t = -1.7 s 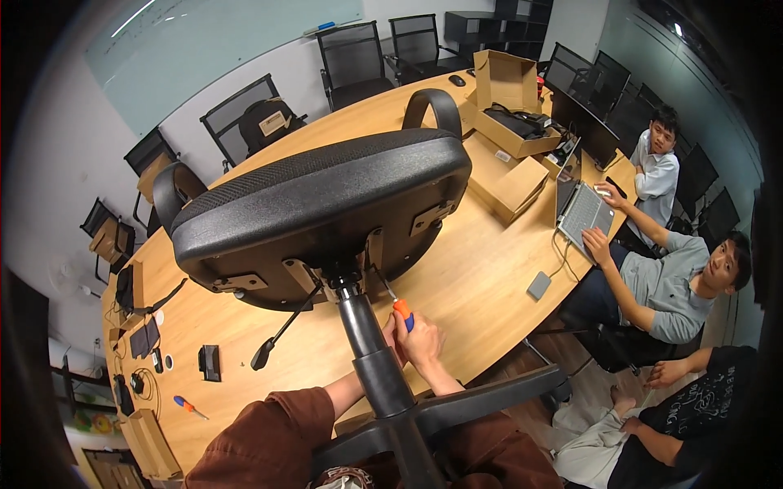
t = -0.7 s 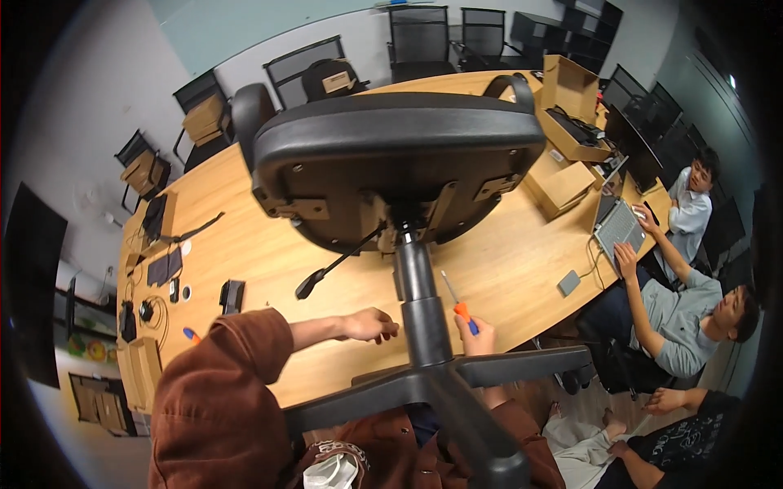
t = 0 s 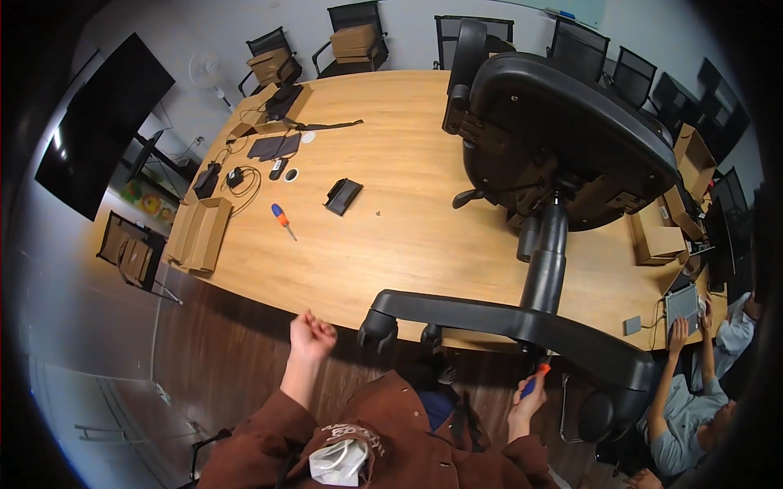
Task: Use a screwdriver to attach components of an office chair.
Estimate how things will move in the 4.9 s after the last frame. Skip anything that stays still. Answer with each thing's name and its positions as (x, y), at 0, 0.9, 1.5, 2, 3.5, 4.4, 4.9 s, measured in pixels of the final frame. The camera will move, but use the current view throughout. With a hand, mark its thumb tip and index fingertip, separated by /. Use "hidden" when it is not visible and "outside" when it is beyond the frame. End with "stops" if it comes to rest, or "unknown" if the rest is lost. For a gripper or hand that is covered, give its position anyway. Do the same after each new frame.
long orange and blue screwdriver: (540, 372) (392, 325) (378, 296) (374, 289) hidden hidden hidden
black plastic cover: (343, 196) (343, 196) (343, 193) (344, 192) (482, 374) (479, 354) (497, 369)
left hand: (308, 306)/(307, 315) (330, 208)/(319, 214) (349, 216)/(325, 193) (344, 207)/(342, 213) (436, 393)/(475, 317) (430, 373)/(454, 287) (407, 368)/(416, 325)
right hand: (542, 373)/(531, 380) (392, 345)/(400, 340) (381, 312)/(388, 304) (381, 303)/(387, 295) (498, 379)/(503, 346) (467, 396)/(522, 335) (505, 400)/(531, 341)

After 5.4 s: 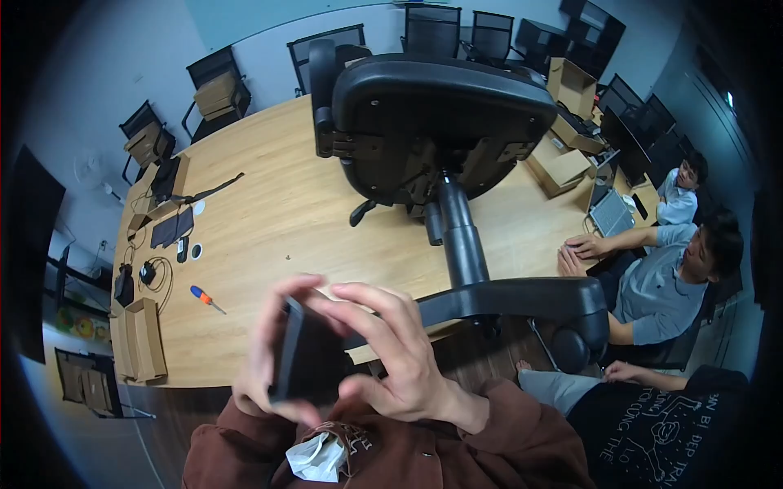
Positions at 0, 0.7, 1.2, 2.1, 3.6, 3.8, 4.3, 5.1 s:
black mesh-back swivel office chair: (440, 134) (440, 134) (434, 140) (439, 132) (411, 101) (414, 94) (427, 63) (453, 90)
black plastic cover: (306, 355) (272, 317) (272, 324) stops
left hand: (312, 417)/(308, 279) (286, 323)/(248, 305) (301, 101)/(293, 142) (314, 69)/(310, 77) (266, 24)/(263, 29) (251, 51)/(253, 40) (283, 116)/(268, 122) (484, 188)/(473, 175)
right hand: (340, 386)/(344, 312) (620, 225)/(603, 229) (539, 112)/(524, 131) (537, 87)/(542, 96) (567, 30)/(570, 27) (572, 37)/(577, 32) (588, 87)/(599, 97) (590, 60)/(576, 61)

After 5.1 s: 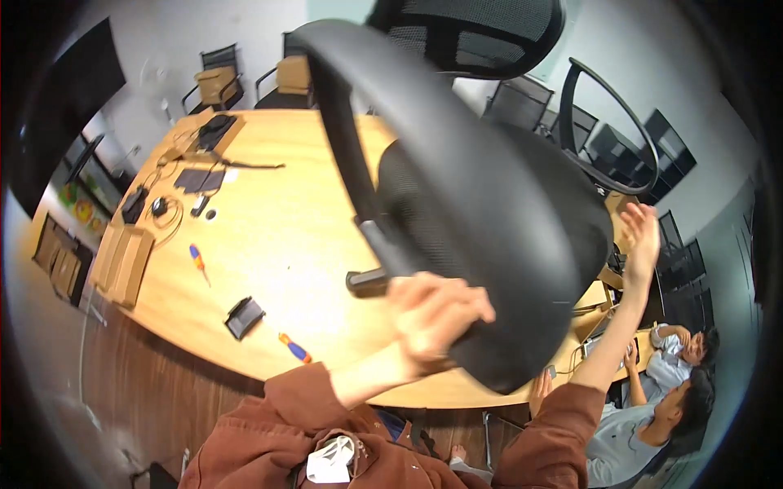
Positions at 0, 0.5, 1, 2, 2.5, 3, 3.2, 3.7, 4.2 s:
black mesh-back swivel office chair: (495, 214) (502, 202) (550, 183) (492, 204) (495, 189) stops
small metal screw: (289, 267) (289, 267) (289, 267) (290, 272) (291, 275) (288, 272) (289, 273) (214, 254) (274, 331)
left hand: (477, 320)/(473, 305) (479, 421)/(505, 408) (317, 329)/(327, 312) (290, 267)/(289, 265) (287, 273)/(282, 272) (282, 273)/(281, 272) (283, 273)/(282, 272) (214, 260)/(216, 257) (271, 331)/(273, 329)
right hand: (650, 213)/(637, 206) (681, 273)/(686, 262) (687, 283)/(693, 271) (454, 290)/(463, 289) (451, 303)/(464, 299) (399, 316)/(404, 309) (389, 320)/(396, 312) (397, 316)/(404, 312) (329, 343)/(333, 336)

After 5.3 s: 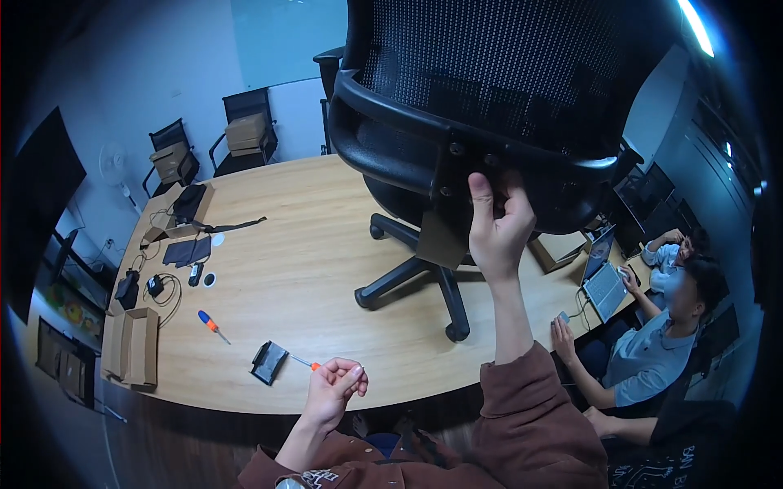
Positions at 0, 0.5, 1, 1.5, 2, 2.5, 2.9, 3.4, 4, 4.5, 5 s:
black mesh-back swivel office chair: (465, 159) (468, 154) (467, 159) (469, 165) (473, 157) (472, 157) (473, 159) (474, 168) (454, 184) (450, 187) (433, 187)
small metal screw: (361, 368) (364, 363) (366, 363) (368, 264) hidden hidden hidden (474, 271) (436, 339) (417, 338) (372, 356)
left hand: (358, 367)/(358, 370) (359, 362)/(361, 366) (362, 362)/(363, 364) (367, 269)/(371, 268) (457, 149)/(465, 147) (463, 157)/(469, 163) (449, 167)/(451, 175) (467, 270)/(462, 268) (433, 339)/(432, 336) (414, 339)/(414, 334) (375, 359)/(373, 356)
right hand: (464, 177)/(484, 177) (458, 186)/(469, 170) (467, 191)/(478, 172) (502, 207)/(516, 175) (492, 202)/(496, 168) (491, 200)/(492, 172) (525, 199)/(526, 194) (577, 203)/(577, 208) (574, 199)/(586, 185) (573, 210)/(583, 191) (563, 218)/(577, 198)

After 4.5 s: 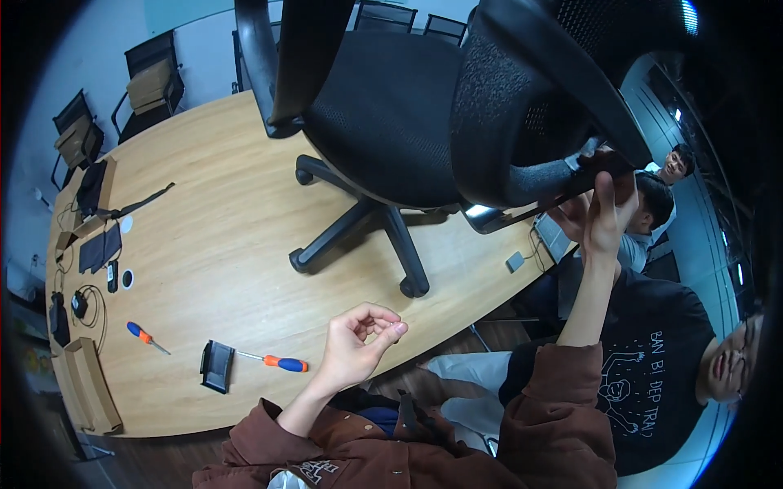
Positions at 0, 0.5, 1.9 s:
black mesh-back swivel office chair: (428, 122) (396, 124) (362, 120)
black plastic cover: (217, 366) (217, 366) (224, 344)
small metal screw: (404, 325) (344, 348) hidden
left hand: (401, 327)/(398, 320) (349, 352)/(344, 346) (224, 365)/(224, 390)
right hand: (602, 175)/(604, 151) (594, 184)/(603, 161) (257, 325)/(276, 269)

